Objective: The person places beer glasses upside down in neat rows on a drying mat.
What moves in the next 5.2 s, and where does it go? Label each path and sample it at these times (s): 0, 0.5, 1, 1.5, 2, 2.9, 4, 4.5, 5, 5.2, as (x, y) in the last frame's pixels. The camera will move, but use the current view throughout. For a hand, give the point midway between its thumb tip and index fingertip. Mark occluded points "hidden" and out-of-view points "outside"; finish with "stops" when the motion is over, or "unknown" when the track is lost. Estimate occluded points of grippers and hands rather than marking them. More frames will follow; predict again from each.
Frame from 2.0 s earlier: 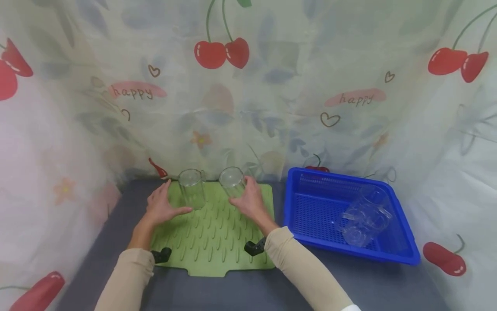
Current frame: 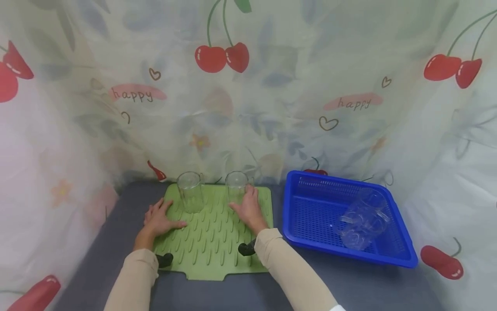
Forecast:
right hand: (239, 191) (242, 188) (242, 185) (247, 180) (260, 180) (295, 179) (339, 191) (341, 203) (344, 215) (345, 217)

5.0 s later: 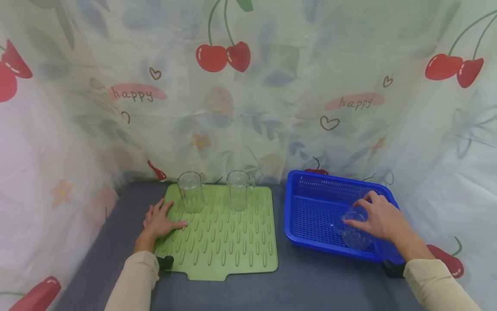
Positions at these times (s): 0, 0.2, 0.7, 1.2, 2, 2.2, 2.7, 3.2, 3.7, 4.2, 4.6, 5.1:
clear glass beer mug: (366, 230) (366, 230) (365, 230) (360, 228) (357, 227) (354, 225) (336, 209) (322, 193) (312, 188) (301, 188) (289, 191) (273, 196)
right hand: (345, 214) (346, 216) (348, 217) (340, 213) (337, 218) (334, 216) (327, 197) (324, 182) (320, 177) (311, 178) (299, 181) (282, 185)

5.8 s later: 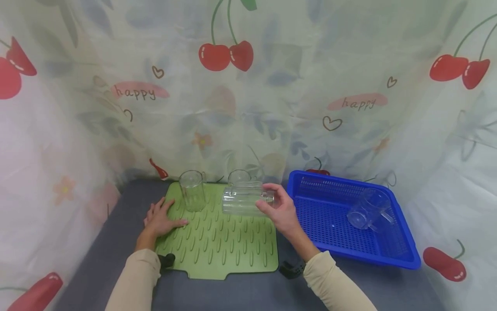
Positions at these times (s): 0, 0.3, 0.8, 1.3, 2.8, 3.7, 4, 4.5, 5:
clear glass beer mug: (249, 201) (241, 204) (225, 208) (212, 212) (198, 215) (199, 211) (199, 211) (196, 213) (193, 214)
right hand: (260, 193) (250, 197) (234, 200) (221, 204) (207, 207) (211, 202) (211, 202) (209, 205) (213, 207)

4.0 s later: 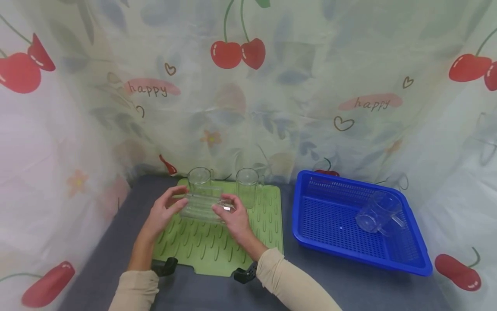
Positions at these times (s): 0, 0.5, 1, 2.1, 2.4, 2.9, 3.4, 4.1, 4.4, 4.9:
clear glass beer mug: (207, 208) (204, 210) (201, 210) (200, 213) (199, 212) (201, 213) (199, 215) (193, 218) stops
left hand: (189, 192) (190, 195) (192, 193) (201, 197) (193, 190) (177, 188) (184, 202) stops
right hand: (218, 199) (217, 202) (221, 204) (206, 214) (206, 213) (207, 212) (206, 214) (198, 217) stops

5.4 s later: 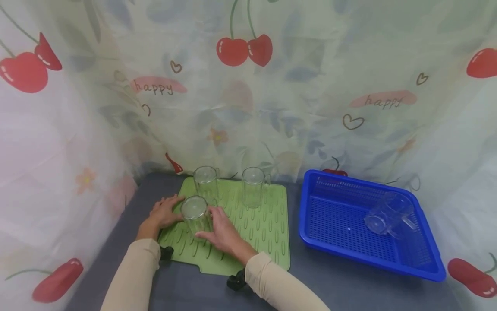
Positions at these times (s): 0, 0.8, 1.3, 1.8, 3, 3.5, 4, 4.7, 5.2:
right hand: (203, 217) (210, 217) (219, 212) (228, 206) unknown

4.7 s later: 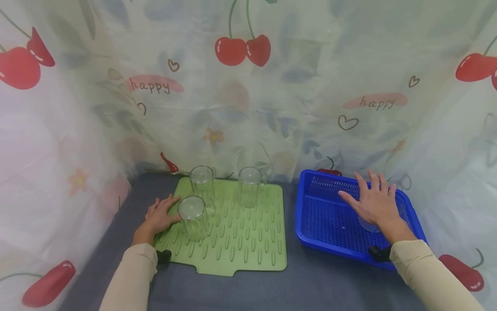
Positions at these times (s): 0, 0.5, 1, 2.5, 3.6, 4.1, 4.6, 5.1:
clear glass beer mug: (378, 216) (378, 216) (378, 216) (380, 213) (360, 199) (347, 189) (335, 183) (324, 182)
right hand: (344, 181) (361, 183) (363, 189) (363, 203) (349, 189) (342, 180) (333, 174) (326, 172)

